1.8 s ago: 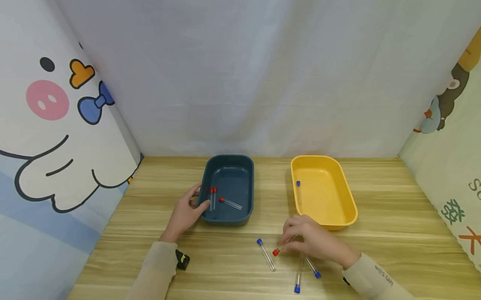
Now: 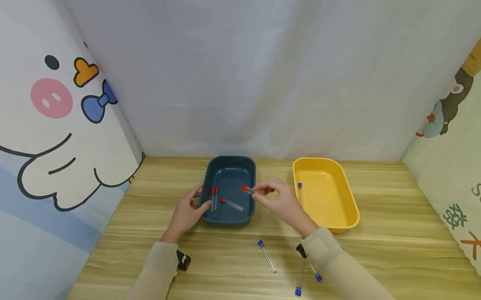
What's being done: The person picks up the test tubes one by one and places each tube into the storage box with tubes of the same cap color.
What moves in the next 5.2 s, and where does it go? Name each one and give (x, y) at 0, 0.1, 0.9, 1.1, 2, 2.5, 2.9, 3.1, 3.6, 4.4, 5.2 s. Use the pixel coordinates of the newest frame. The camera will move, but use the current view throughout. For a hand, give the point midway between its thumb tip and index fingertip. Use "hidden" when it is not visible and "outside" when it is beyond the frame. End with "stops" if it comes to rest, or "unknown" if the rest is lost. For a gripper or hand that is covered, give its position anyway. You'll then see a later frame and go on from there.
clear test tube with red cap: (254, 193) (252, 192) (240, 192) (239, 192) (231, 194) (234, 198) (236, 201) stops
right hand: (249, 191) (247, 190) (235, 189) (234, 190) (227, 190) (230, 195) (230, 196) (229, 196) (228, 193) (228, 188) (234, 186)

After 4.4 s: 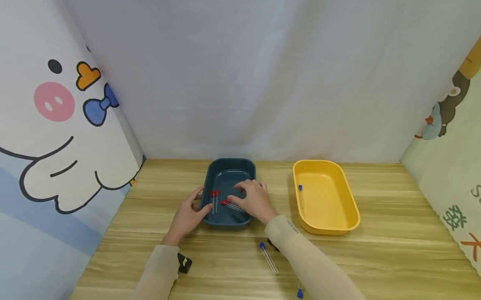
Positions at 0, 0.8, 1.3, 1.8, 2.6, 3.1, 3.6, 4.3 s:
left hand: (207, 192) (207, 191) (209, 190) (216, 189) (231, 195) (242, 203) (251, 211) (262, 224)
right hand: (229, 190) (235, 188) (243, 185) (258, 183) (284, 184) (296, 184) (308, 186) (319, 185)

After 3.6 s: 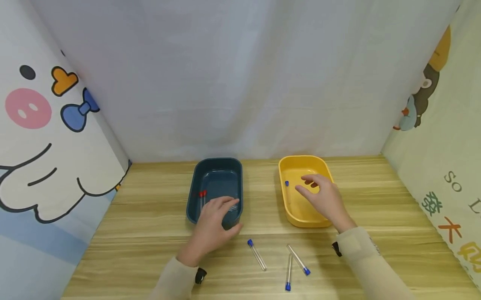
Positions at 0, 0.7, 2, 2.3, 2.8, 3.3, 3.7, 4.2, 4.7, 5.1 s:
clear test tube with blue cap: (257, 255) (257, 255) (257, 255) (257, 255) (257, 255) (261, 256) (265, 256) (269, 254) (269, 245) (274, 230)
left hand: (238, 209) (249, 221) (256, 238) (255, 240) (258, 243) (261, 244) (265, 244) (268, 242) (268, 236) (272, 224)
right hand: (293, 181) (304, 180) (316, 180) (317, 181) stops

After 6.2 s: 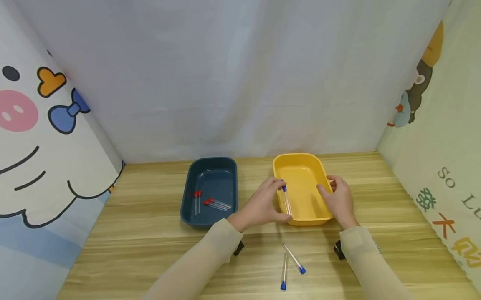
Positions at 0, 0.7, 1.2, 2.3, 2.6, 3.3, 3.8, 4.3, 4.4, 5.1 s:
clear test tube with blue cap: (287, 201) (298, 196) (303, 194) (315, 192) (316, 193) (316, 197) (316, 202) stops
left hand: (284, 197) (294, 192) (299, 191) (310, 188) (313, 190) (313, 192) (312, 192) (311, 188) (310, 188) (302, 190)

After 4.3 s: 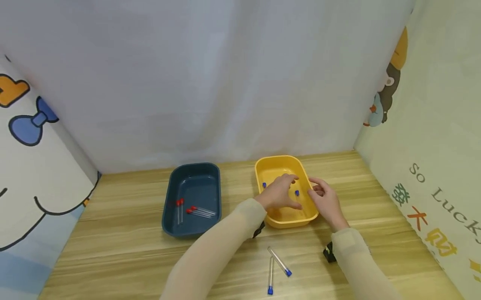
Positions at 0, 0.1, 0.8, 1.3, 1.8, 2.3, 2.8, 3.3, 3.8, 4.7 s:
clear test tube with blue cap: (280, 262) (280, 262) (280, 262) (280, 262) (280, 262) (280, 262) (280, 262) (286, 261) (288, 259) (295, 256)
left hand: (294, 189) (294, 189) (285, 192) (282, 203) (283, 218) (286, 235) (282, 248) (280, 254) (283, 253) (290, 252)

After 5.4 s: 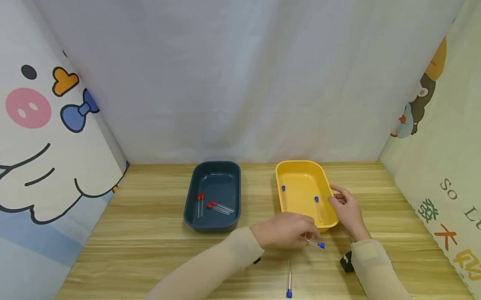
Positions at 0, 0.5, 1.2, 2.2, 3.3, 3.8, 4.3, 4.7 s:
clear test tube with blue cap: (310, 241) (306, 220) (305, 209) (310, 198) (310, 201) (315, 208) stops
left hand: (306, 237) (302, 216) (302, 206) (307, 194) (306, 192) (306, 194) (309, 193) (307, 190)

